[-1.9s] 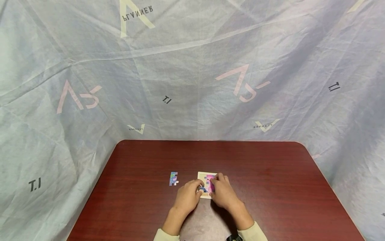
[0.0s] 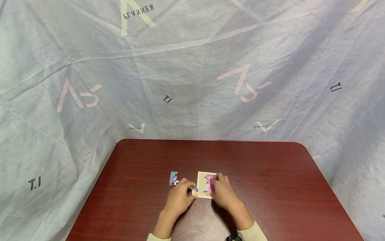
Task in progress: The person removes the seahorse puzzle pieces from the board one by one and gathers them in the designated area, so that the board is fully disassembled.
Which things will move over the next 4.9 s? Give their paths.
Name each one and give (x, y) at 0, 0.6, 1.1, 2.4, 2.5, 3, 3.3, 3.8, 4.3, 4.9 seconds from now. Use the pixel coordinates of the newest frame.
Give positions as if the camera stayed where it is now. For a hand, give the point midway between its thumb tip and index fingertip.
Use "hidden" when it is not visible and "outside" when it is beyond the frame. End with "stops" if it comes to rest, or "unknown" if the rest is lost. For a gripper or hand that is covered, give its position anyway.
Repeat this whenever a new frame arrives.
blue and peach corner puzzle piece: (195, 191) (190, 191) (188, 191) (181, 190) (180, 190) (176, 189) (173, 188) stops
left hand: (198, 192) (193, 191) (191, 191) (184, 189) (183, 189) (178, 188) (176, 187) stops

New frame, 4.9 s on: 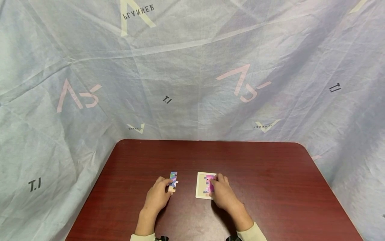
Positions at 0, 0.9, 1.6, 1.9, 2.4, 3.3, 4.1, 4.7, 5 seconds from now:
left hand: (174, 187) (179, 187) (186, 188) (189, 188) (193, 190) (202, 194) (205, 196) stops

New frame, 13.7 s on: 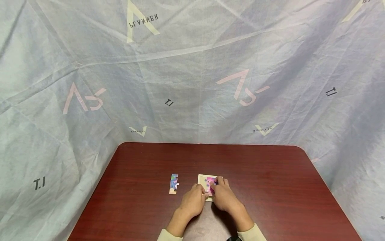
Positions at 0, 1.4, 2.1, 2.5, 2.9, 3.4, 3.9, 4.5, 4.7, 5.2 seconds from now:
pink edge puzzle piece: (208, 194) (207, 194) (204, 194) (202, 195) (200, 195) (198, 194) (196, 194) (191, 194) (189, 193) (185, 193)
left hand: (208, 195) (205, 195) (201, 194) (200, 194) (198, 194) (197, 195) (194, 194) (189, 193) (188, 194) (184, 193)

